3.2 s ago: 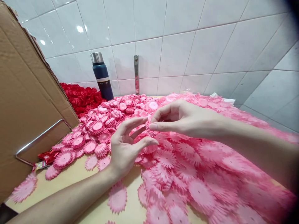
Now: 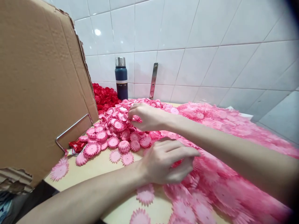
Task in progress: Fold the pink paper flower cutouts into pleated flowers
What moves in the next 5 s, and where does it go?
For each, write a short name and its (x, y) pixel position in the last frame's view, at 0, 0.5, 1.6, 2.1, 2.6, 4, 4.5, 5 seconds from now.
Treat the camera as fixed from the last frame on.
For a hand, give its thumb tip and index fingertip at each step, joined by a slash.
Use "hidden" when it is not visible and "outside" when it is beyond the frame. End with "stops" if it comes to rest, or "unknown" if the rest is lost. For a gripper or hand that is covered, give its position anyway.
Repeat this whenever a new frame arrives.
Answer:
stack of pink paper flower cutouts: hidden (186, 124) (176, 124) (175, 128) (177, 129) (179, 131) stops
left hand: (189, 157)/(203, 160) (175, 129)/(174, 116) (177, 134)/(174, 120) (176, 131)/(175, 122) (181, 136)/(176, 120) (178, 136)/(176, 121) (181, 137)/(177, 122) (181, 138)/(178, 123)

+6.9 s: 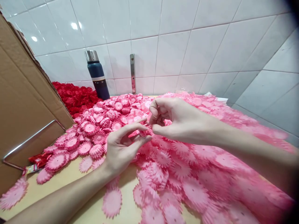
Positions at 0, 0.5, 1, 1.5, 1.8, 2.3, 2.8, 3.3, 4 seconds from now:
stack of pink paper flower cutouts: (146, 131) (145, 132) (149, 133) (142, 132) (141, 137) (143, 134) (139, 128) (135, 128) (142, 137)
pink paper flower cutout: hidden hidden hidden hidden (183, 122) (186, 113) hidden hidden hidden
pink paper flower cutout: hidden hidden hidden hidden hidden hidden (193, 123) (161, 121) hidden
left hand: (151, 140)/(150, 130) (149, 139)/(148, 130) (153, 147)/(157, 142) (148, 141)/(145, 137) (147, 138)/(150, 144) (148, 137)/(144, 150) (145, 132)/(142, 123) (140, 131)/(138, 119) (146, 143)/(150, 138)
right hand: (156, 129)/(156, 121) (163, 124)/(163, 119) (158, 133)/(157, 127) (189, 112)/(200, 108) (188, 126)/(195, 119) (194, 110)/(207, 108) (195, 135)/(195, 125) (155, 128)/(176, 136) (146, 148)/(175, 137)

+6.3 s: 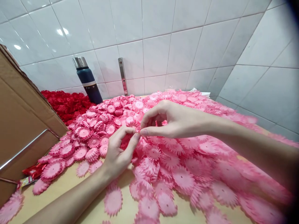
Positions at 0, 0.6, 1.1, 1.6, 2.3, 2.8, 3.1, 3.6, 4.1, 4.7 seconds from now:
stack of pink paper flower cutouts: (138, 131) (136, 129) (137, 130) (137, 129) (126, 137) (136, 130) (135, 130) stops
left hand: (137, 135)/(140, 136) (136, 133)/(138, 135) (137, 135)/(139, 135) (137, 135)/(139, 136) (133, 135)/(135, 139) (137, 136)/(136, 134) (137, 133)/(137, 133) (138, 133)/(137, 141) (140, 135)/(141, 135) (139, 135)/(138, 132)
right hand: (145, 135)/(144, 138) (142, 130)/(145, 134) (143, 130)/(145, 136) (141, 128)/(147, 137) (151, 103)/(154, 107) (144, 129)/(141, 131) (143, 132)/(138, 133) (140, 138)/(133, 137) (143, 129)/(141, 130) (138, 132)/(139, 127)

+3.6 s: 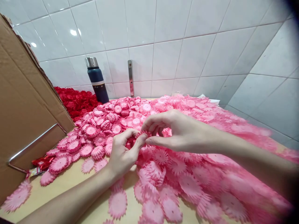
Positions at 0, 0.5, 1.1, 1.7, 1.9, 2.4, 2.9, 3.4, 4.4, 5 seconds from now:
stack of pink paper flower cutouts: (143, 135) (145, 132) (143, 133) (146, 131) (147, 131) (149, 133) (149, 134) (143, 132) (136, 132) (159, 141)
left hand: (146, 135)/(145, 143) (148, 137)/(149, 137) (147, 136)/(146, 133) (147, 138)/(145, 128) (148, 138)/(145, 127) (149, 140)/(148, 128) (148, 139)/(148, 130) (141, 131)/(147, 141) (140, 131)/(141, 138) (160, 143)/(160, 145)
right hand: (149, 140)/(142, 138) (153, 131)/(151, 132) (148, 134)/(149, 129) (150, 136)/(148, 128) (151, 133)/(150, 125) (152, 135)/(150, 125) (155, 134)/(154, 127) (156, 129)/(155, 123) (171, 109)/(168, 109) (168, 145)/(161, 143)

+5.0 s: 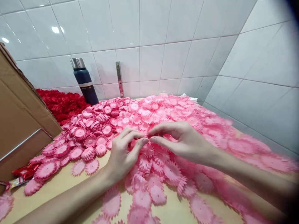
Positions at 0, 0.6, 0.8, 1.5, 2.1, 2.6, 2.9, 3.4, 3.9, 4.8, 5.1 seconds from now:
stack of pink paper flower cutouts: (146, 136) (159, 130) (161, 132) (159, 130) (160, 130) (160, 131) (159, 131) (160, 131) (161, 131) (150, 132) (146, 132)
left hand: (146, 138)/(147, 140) (157, 128)/(159, 135) (158, 131)/(158, 138) (158, 132)/(158, 137) (159, 133)/(159, 138) (159, 133)/(158, 140) (159, 133)/(158, 140) (158, 132)/(156, 138) (164, 136)/(159, 140) (156, 131)/(154, 137) (155, 131)/(152, 136)
right hand: (153, 139)/(147, 138) (164, 134)/(158, 130) (163, 135)/(158, 132) (162, 135)/(158, 135) (163, 134)/(158, 134) (164, 137)/(161, 139) (164, 140)/(161, 140) (165, 135)/(163, 140) (166, 132)/(165, 138) (176, 120)/(178, 124) (177, 121)/(187, 116)

